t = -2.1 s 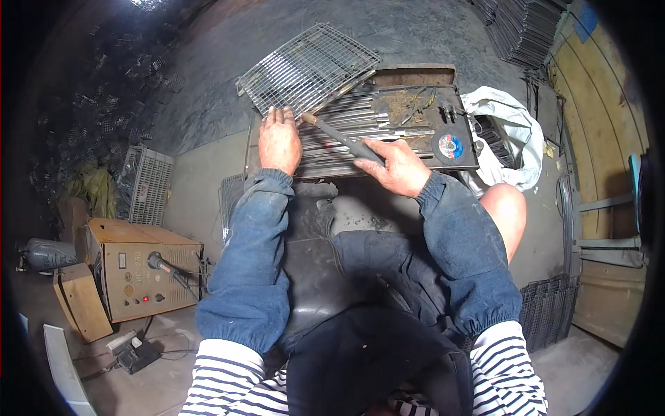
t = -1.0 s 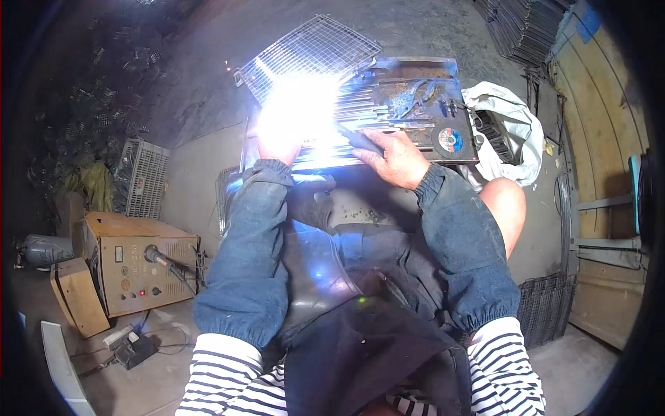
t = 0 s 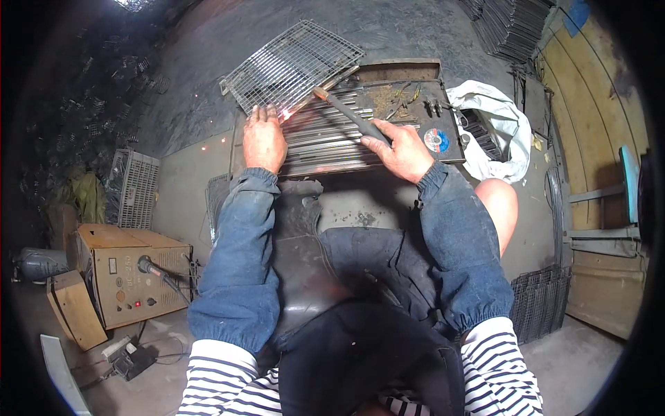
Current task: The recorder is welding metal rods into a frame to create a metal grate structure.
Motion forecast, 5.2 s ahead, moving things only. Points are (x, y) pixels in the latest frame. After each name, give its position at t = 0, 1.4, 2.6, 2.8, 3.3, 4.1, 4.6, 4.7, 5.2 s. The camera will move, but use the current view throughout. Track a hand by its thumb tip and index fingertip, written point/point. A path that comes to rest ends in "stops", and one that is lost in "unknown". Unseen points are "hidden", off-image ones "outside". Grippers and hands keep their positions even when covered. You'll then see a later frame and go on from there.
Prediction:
welding torch: (355, 119) (407, 100) (393, 101) (391, 101) (379, 104) (370, 111) (358, 112) (354, 115) (341, 121)
wire mesh panel: (293, 70) (312, 59) (312, 57) stops
metal welding jig frame: (294, 75) (315, 64) (314, 63) stops
left hand: (272, 126)/(268, 106) (333, 103)/(320, 74) (334, 99)/(330, 79) (330, 103)/(324, 87) (314, 101)/(310, 76) (315, 106)/(311, 89) (287, 107)/(285, 86) stops
right hand: (366, 140)/(372, 124) (415, 124)/(422, 112) (396, 117)/(398, 105) (396, 120)/(403, 109) (391, 129)/(398, 113) (376, 129)/(380, 114) (370, 136)/(376, 119) (366, 139)/(371, 120) (353, 143)/(357, 124)

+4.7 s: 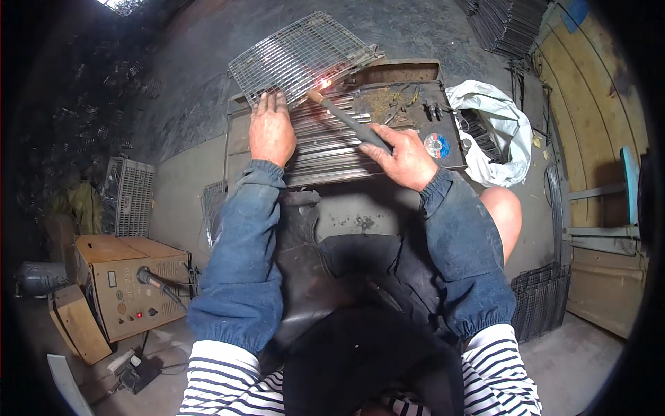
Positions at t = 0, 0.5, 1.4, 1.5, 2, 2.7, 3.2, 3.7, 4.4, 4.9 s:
welding torch: (352, 123) (339, 129) (341, 127) (341, 127) (340, 130) (398, 106) (390, 109) (390, 107) (382, 134) (390, 111)
wire mesh panel: (300, 60) (301, 60) (301, 59) (302, 59) (301, 60) (292, 67) (290, 65) (291, 66) (285, 77) (291, 77)
metal welding jig frame: (303, 66) (304, 65) (303, 64) (304, 64) (303, 65) (294, 73) (292, 72) (293, 72) (284, 84) (289, 85)
left hand: (281, 115)/(278, 92) (280, 115)/(279, 92) (283, 112)/(280, 92) (283, 113)/(280, 92) (288, 117)/(284, 97) (324, 109)/(322, 80) (322, 112)/(319, 82) (323, 107)/(321, 82) (240, 91)/(224, 98) (242, 91)/(232, 98)
right hand: (366, 149)/(371, 128) (352, 153)/(356, 132) (355, 152)/(358, 132) (355, 152)/(358, 131) (352, 151)/(354, 138) (411, 136)/(419, 122) (399, 127)/(405, 115) (397, 129)/(402, 116) (399, 150)/(405, 134) (405, 135)/(414, 117)

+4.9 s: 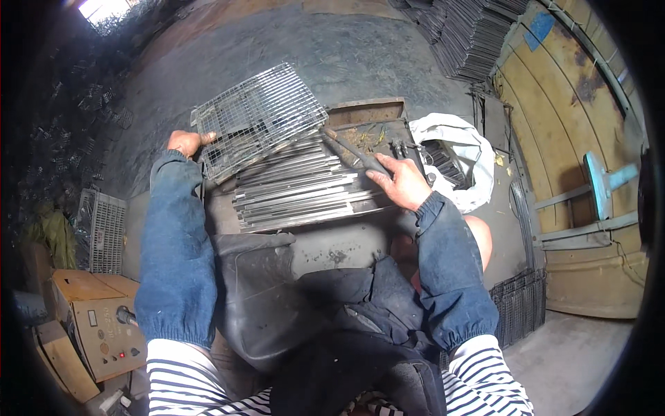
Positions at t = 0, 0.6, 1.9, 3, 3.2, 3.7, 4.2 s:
welding torch: (356, 152) (372, 153) (378, 158) stops
wire mesh panel: (260, 120) (248, 78) (390, 119) hidden hidden hidden hidden
metal welding jig frame: (259, 128) (263, 121) hidden hidden (256, 120) (265, 116) (261, 112)
left hand: (214, 135)/(203, 141) (195, 129)/(205, 123) (352, 254)/(373, 248) (214, 152)/(216, 124) (211, 123)/(207, 119) (221, 151)/(215, 158) (223, 147)/(217, 152)
right hand: (371, 176)/(379, 157) (384, 164)/(391, 135) (377, 218)/(421, 168) (543, 292)/(557, 274) (530, 233)/(536, 205) (340, 194)/(322, 182) (346, 189)/(327, 181)

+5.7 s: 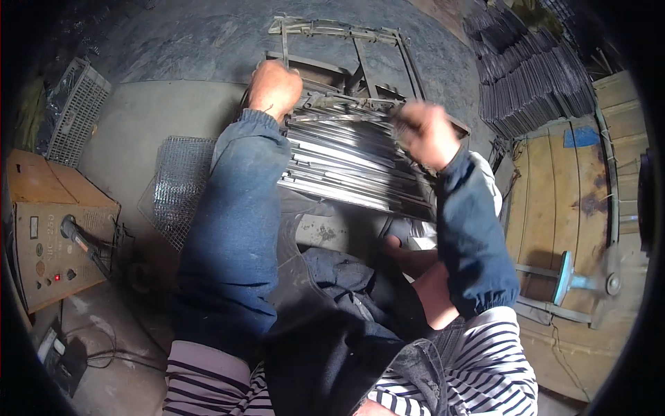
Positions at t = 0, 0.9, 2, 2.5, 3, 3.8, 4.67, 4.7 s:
metal welding jig frame: (351, 64) (359, 64) (358, 64) (366, 64) (356, 62) (359, 66) (350, 63) (346, 63)
left hand: (294, 72)/(283, 73) (300, 72)/(290, 73) (300, 76)/(289, 79) (307, 70)/(300, 68) (299, 73)/(287, 72) stops
right hand: (403, 131)/(397, 119) (385, 177)/(391, 164) (400, 86)/(397, 74) (398, 82)/(402, 72) (387, 179)/(374, 163) (394, 191)/(383, 174) (357, 67)/(356, 60) (357, 66)/(355, 59)

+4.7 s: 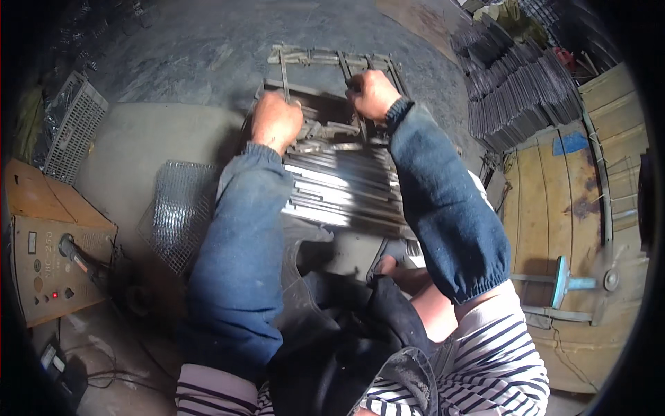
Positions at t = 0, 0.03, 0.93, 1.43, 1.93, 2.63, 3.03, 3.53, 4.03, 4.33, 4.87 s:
metal welding jig frame: (341, 92) (337, 91) (346, 93) (345, 92) (346, 91) (347, 92) (352, 92) (339, 97) (342, 99) (323, 99) (330, 94)
wire mesh panel: (183, 210) (183, 210) (183, 210) (183, 210) (183, 210) (183, 210) (183, 210) (183, 210) (183, 210) (183, 210) (171, 219)
metal rod: hidden hidden hidden hidden hidden hidden (341, 180) (346, 105) (324, 111) (321, 113) (306, 93)
left hand: (292, 105)/(284, 106) (291, 104)/(283, 105) (292, 101)/(284, 100) (293, 101)/(283, 103) (294, 102)/(282, 103) (297, 101)/(285, 103) (301, 102)/(290, 101) (299, 108)/(290, 109) (300, 106)/(290, 108) (299, 106)/(291, 108) (172, 253)/(172, 261)
right hand: (347, 95)/(345, 87) (347, 94)/(345, 87) (386, 218)/(374, 202) (385, 194)/(371, 168) (381, 201)/(368, 187) (370, 205)/(369, 190) (364, 199)/(369, 181) (322, 76)/(325, 69) (309, 78)/(316, 70) (302, 87)/(306, 71) (400, 159)/(399, 136)

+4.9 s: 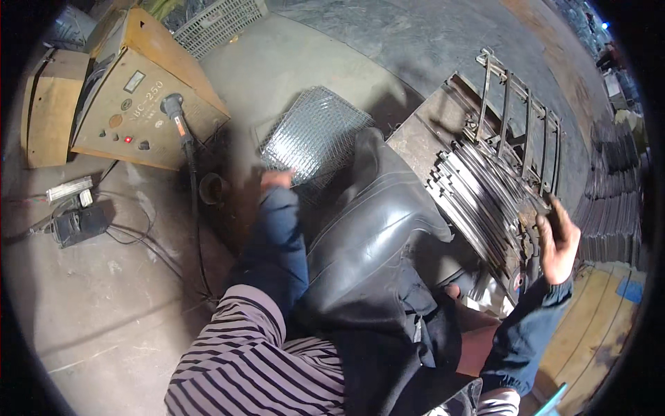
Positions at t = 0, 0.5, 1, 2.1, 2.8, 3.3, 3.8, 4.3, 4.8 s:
welding torch: hidden hidden hidden (556, 280) (544, 264) (544, 262) (541, 252) stops
wire mesh panel: (312, 137) (337, 27) (539, 136) (532, 142) stops
left hand: (296, 165)/(289, 170) (263, 68)/(264, 67) (501, 121)/(482, 103) (527, 187)/(541, 172) stops
right hand: (548, 219)/(556, 201) (548, 240)/(568, 217) (560, 203)/(574, 193) (534, 312)/(553, 293) (534, 286)/(540, 273) (533, 283)/(538, 271) (527, 277)/(538, 265) (529, 272)/(537, 260) (529, 271)/(538, 261)

